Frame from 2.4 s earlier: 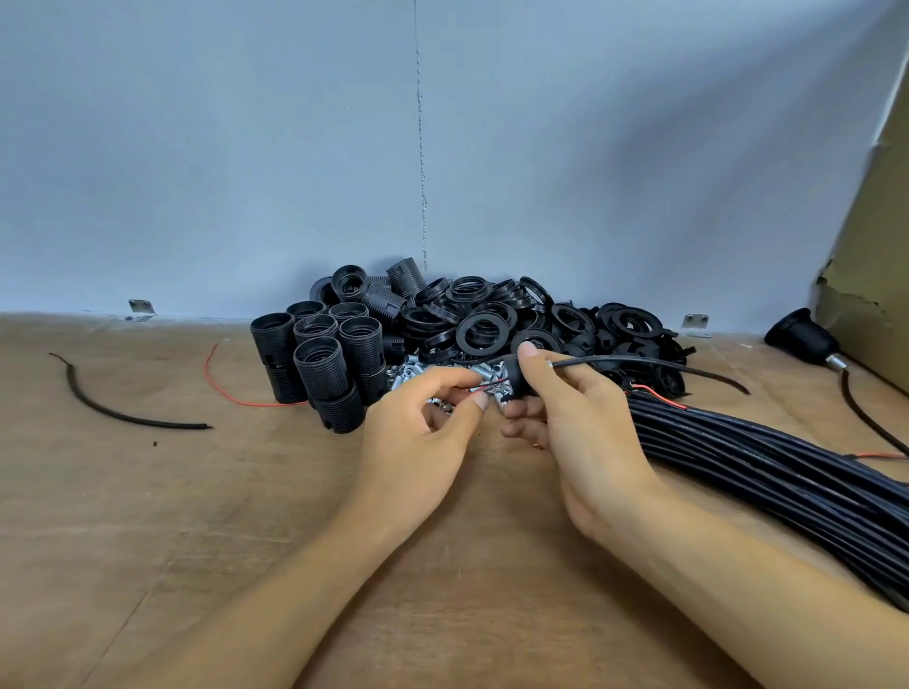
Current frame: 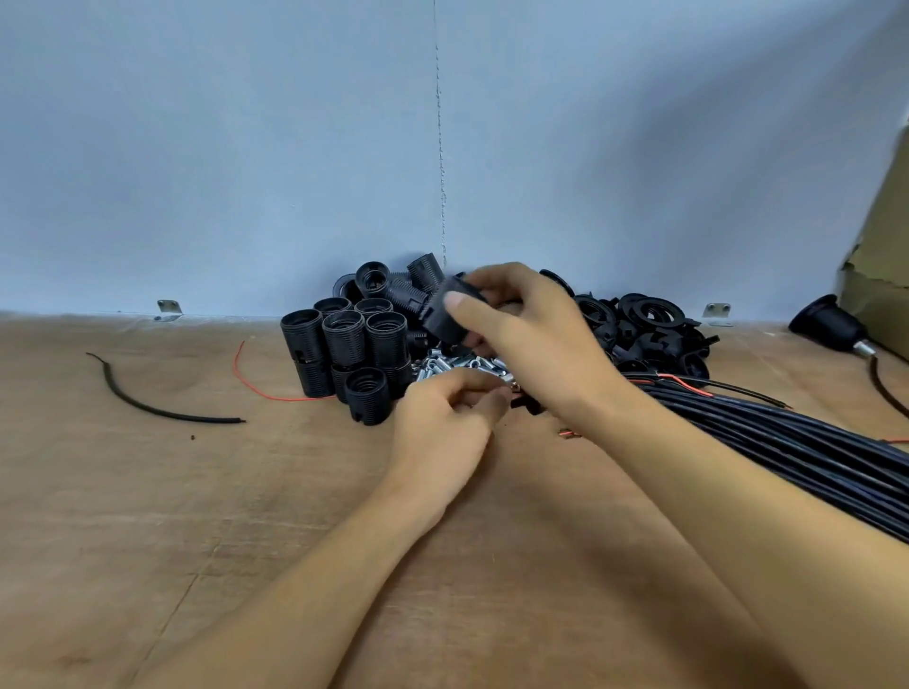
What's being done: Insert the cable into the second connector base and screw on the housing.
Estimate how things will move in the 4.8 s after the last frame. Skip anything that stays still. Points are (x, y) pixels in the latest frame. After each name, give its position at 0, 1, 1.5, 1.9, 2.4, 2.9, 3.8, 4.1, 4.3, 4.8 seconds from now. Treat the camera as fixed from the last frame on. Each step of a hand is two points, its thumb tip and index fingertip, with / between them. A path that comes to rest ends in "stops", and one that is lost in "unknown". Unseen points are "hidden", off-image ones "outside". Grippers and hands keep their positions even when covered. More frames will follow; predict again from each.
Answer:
black threaded socket housing: (450, 308) (506, 366) (480, 354) (484, 386) (492, 387) (495, 390) (489, 388) stops
short black two-wire cable: (653, 376) (667, 378) (677, 379) (686, 380) (695, 384) (690, 383) (684, 378) stops
black connector base cap: (530, 402) (544, 406) (579, 379) (583, 372) (581, 374) (579, 376) (579, 381) stops
left hand: (504, 394)/(512, 393) (521, 370)/(497, 355) (499, 360)/(487, 355) (516, 407)/(483, 369) (523, 409)/(497, 370) (522, 414)/(499, 376) (523, 403)/(496, 364) (520, 404)/(499, 369) (520, 404)/(493, 369) (523, 404)/(489, 369)
right hand: (460, 299)/(466, 284) (532, 359)/(509, 354) (535, 375)/(530, 369) (541, 369)/(535, 360) (529, 374)/(539, 367) (526, 382)/(533, 377) (524, 388)/(522, 392) (525, 389)/(521, 393) (524, 394)/(522, 397) (517, 395)/(539, 377)

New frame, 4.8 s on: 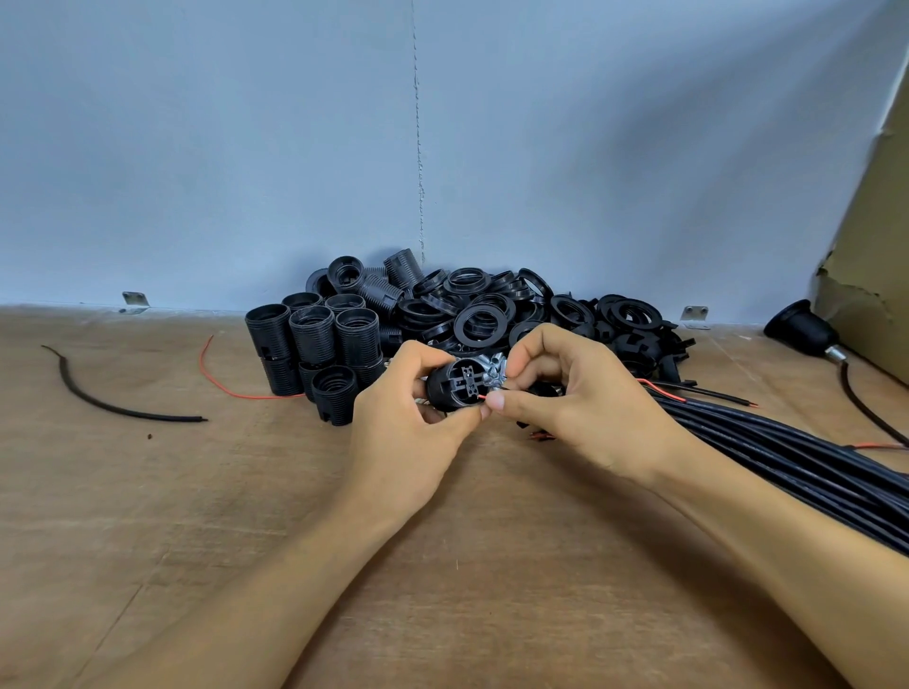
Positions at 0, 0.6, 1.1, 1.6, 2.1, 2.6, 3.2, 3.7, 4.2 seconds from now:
black threaded socket housing: (456, 385) (456, 385) (455, 392) (453, 392) (457, 400) (458, 400) (459, 408) stops
short black two-wire cable: (655, 381) (655, 381) (648, 379) (640, 379) stops
black connector base cap: (544, 388) (543, 388) (540, 392) (542, 395) (540, 401) (546, 401) (542, 416) stops
left hand: (494, 405)/(460, 369) (494, 405)/(463, 365) (477, 413)/(465, 369) (487, 411)/(465, 370) (473, 424)/(467, 377) (483, 421)/(467, 381) (491, 434)/(473, 392) (498, 434)/(475, 394) (501, 434)/(476, 397)
right hand: (487, 397)/(509, 378) (487, 397)/(515, 375) (494, 404)/(512, 380) (491, 405)/(487, 410) (502, 411)/(496, 418) (505, 404)/(492, 412) (504, 416)/(501, 423) stops

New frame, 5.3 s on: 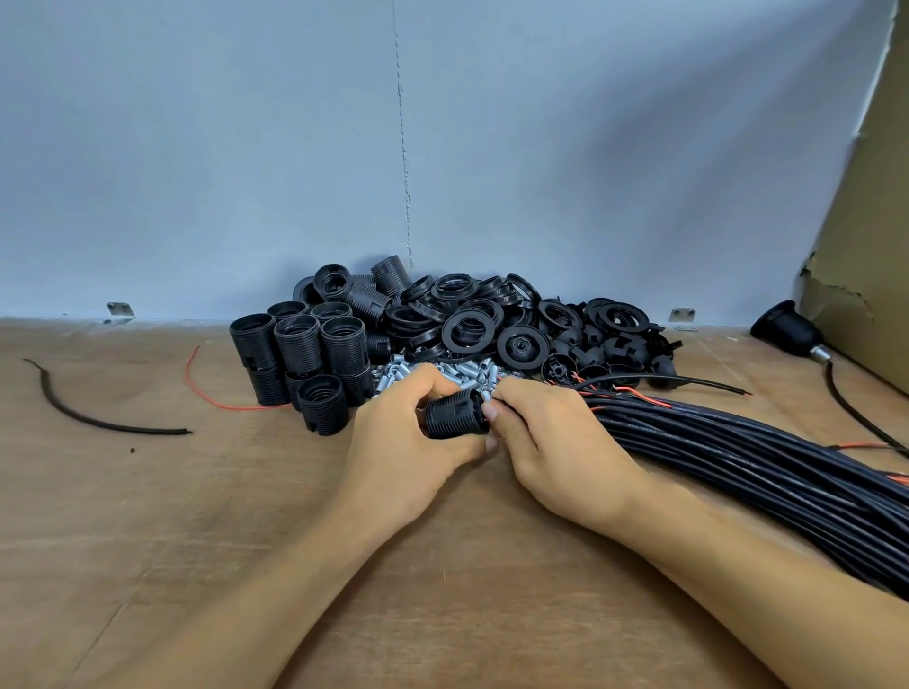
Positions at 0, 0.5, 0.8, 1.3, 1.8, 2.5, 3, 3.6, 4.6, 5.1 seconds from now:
left hand: (495, 443)/(464, 412) (481, 431)/(452, 402) (473, 430)/(446, 391) (478, 431)/(446, 391) (472, 428)/(451, 396) (461, 434)/(452, 396) (479, 433)/(455, 394) (484, 428)/(462, 391) (444, 436)/(459, 388) (459, 435)/(453, 394)
right hand: (489, 403)/(508, 431) (487, 402)/(493, 411) (486, 399)/(492, 407) (488, 389)/(500, 405) (486, 392)/(502, 409) (481, 402)/(480, 409) (493, 380)/(488, 399) (491, 386)/(488, 403) (485, 403)/(488, 417) (486, 406)/(490, 416)

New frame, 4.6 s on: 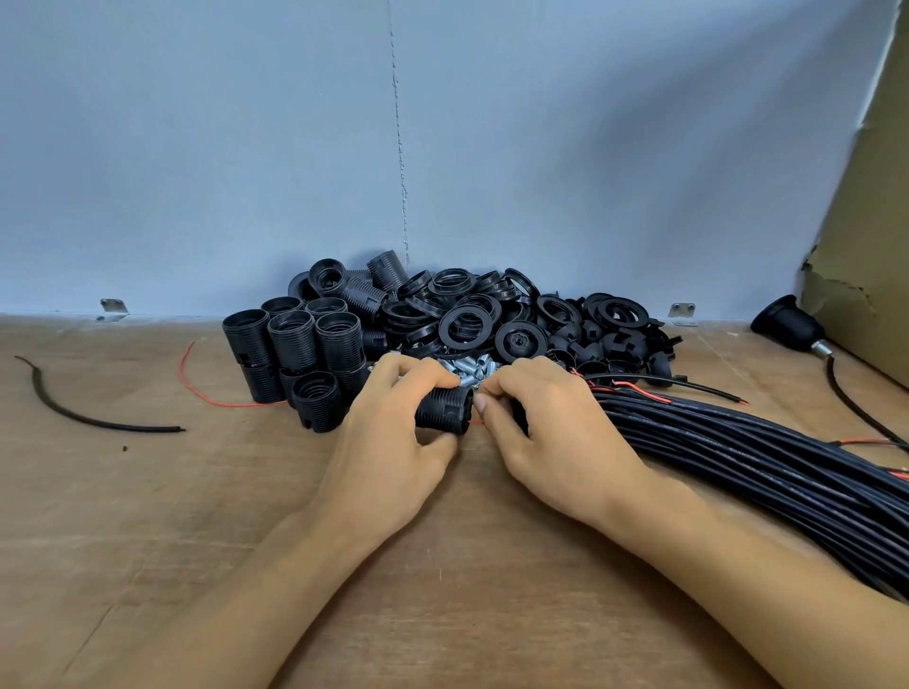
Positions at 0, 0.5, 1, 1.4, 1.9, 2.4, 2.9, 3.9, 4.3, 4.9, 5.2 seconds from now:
left hand: (441, 433)/(456, 384) (456, 432)/(450, 391) (455, 440)/(456, 400) (457, 440)/(461, 405) (455, 440)/(458, 405) (455, 437)/(459, 399) (482, 441)/(466, 392) (484, 439)/(470, 401) (478, 437)/(465, 395) (473, 442)/(460, 392) (484, 449)/(471, 400)

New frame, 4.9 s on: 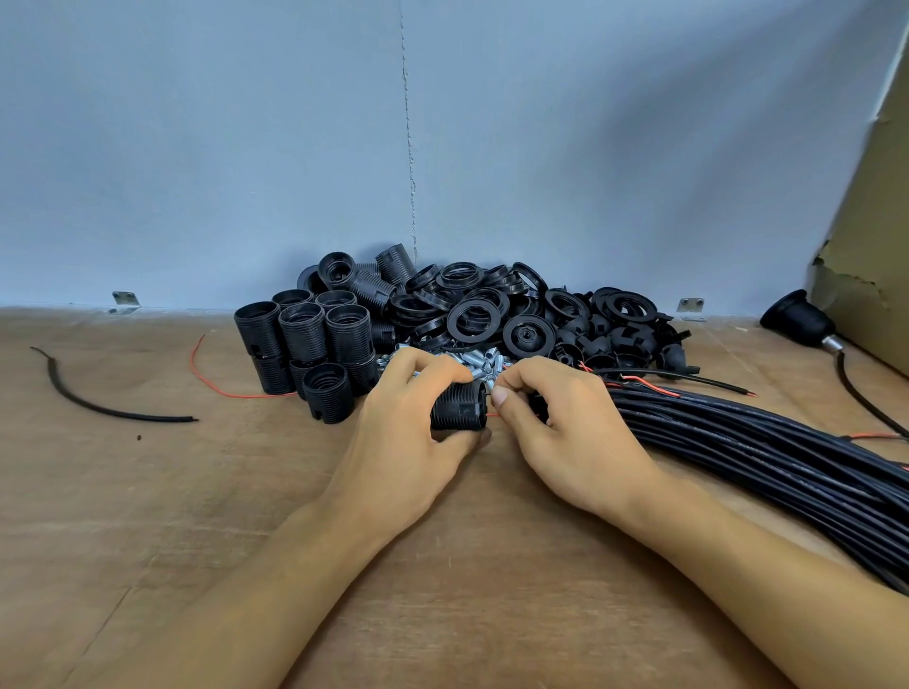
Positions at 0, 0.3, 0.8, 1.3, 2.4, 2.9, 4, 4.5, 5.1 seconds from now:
black threaded socket housing: (457, 406) (459, 414) (461, 417) (466, 419) (438, 388) (443, 386) (463, 403) (461, 396) (502, 406)
short black two-wire cable: (623, 371) (625, 371) (625, 370) (624, 369) (660, 383) (644, 378) (627, 374) (628, 375) (665, 377)
black connector base cap: (537, 405) (538, 411) (536, 414) (538, 413) (521, 387) (502, 386) hidden hidden (536, 397)
left hand: (482, 434)/(469, 384) (492, 440)/(480, 392) (498, 444)/(486, 397) (500, 444)/(485, 400) (479, 405)/(454, 364) (478, 407)/(468, 358) (497, 410)/(473, 408) (500, 409)/(469, 370) (508, 423)/(495, 392)
right hand: (499, 391)/(497, 409) (505, 399)/(505, 411) (504, 403)/(505, 413) (504, 402)/(503, 412) (498, 436)/(495, 345) (495, 406)/(486, 367) (505, 437)/(483, 401) (507, 424)/(480, 373) (552, 374)/(508, 357)

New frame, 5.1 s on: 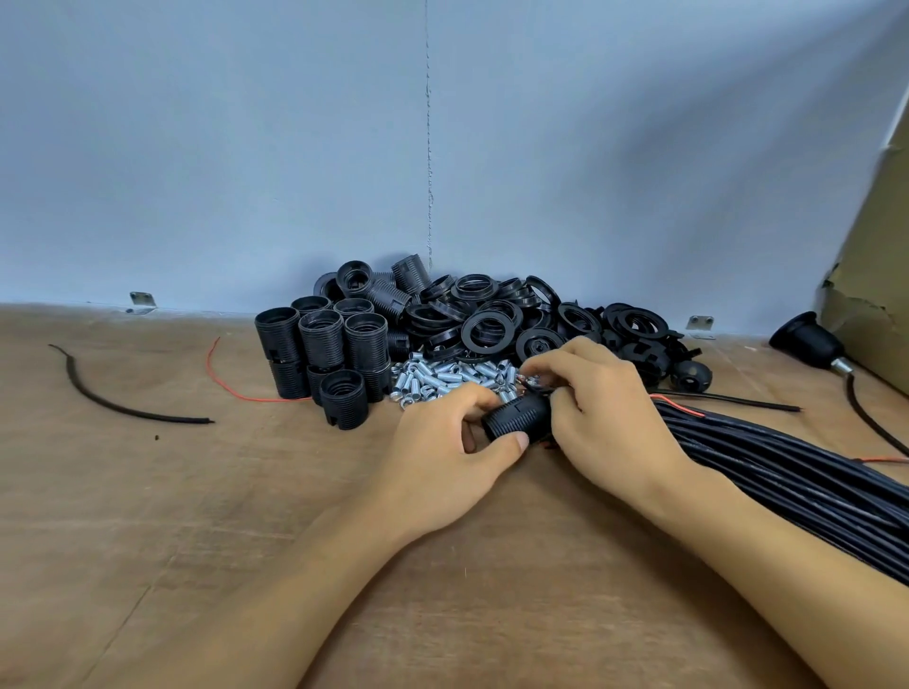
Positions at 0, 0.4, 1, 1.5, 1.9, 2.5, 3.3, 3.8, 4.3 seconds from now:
black threaded socket housing: (516, 418) (520, 431) (523, 403) (550, 410) (547, 396) (542, 395) (524, 397) (522, 395) (528, 389)
short black two-wire cable: (679, 395) (691, 386) (683, 387) (706, 386) (707, 388) (714, 394) (725, 403) stops
black connector base cap: (550, 411) (553, 424) (571, 419) (587, 413) (586, 405) (584, 408) (568, 419) (565, 417) (569, 399)
black plastic shade ring: (487, 331) (485, 332) (509, 334) (516, 388) (501, 387) (509, 386) (493, 385) (494, 387) (500, 382)
left hand: (522, 435)/(509, 404) (531, 460)/(520, 414) (516, 437)/(505, 375) (517, 392)/(533, 375) (499, 388)/(535, 391) (516, 403)/(550, 388) (492, 404)/(526, 381) (489, 401)/(524, 382) (510, 398)/(529, 382)
right hand: (566, 388)/(522, 370) (509, 351)/(484, 327) (532, 363)/(520, 359) (547, 400)/(536, 348) (542, 398)/(548, 340) (536, 405)/(542, 351) (534, 433)/(524, 376) (536, 425)/(518, 377) (551, 393)/(544, 361)

